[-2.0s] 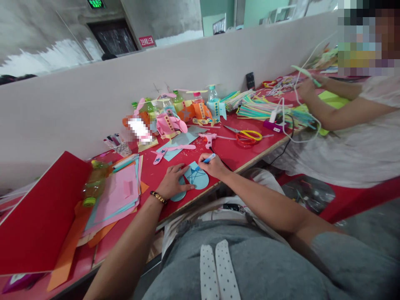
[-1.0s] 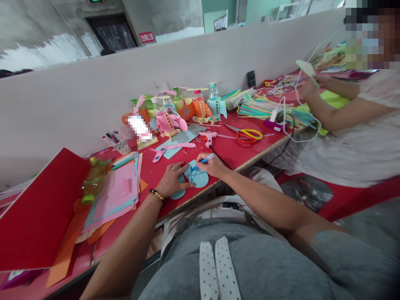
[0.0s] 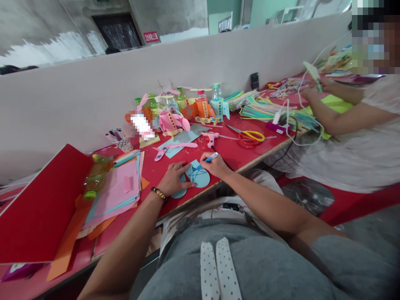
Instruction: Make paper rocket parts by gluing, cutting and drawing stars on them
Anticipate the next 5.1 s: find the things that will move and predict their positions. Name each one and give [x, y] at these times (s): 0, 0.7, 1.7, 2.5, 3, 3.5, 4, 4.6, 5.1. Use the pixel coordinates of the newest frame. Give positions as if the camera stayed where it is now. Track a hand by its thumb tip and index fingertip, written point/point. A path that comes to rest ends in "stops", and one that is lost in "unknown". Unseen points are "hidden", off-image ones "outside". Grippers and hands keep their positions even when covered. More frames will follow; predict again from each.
right hand: [201, 162]/[202, 165] [199, 164]/[200, 166] [196, 170]/[196, 170] [197, 168]/[197, 169] stops

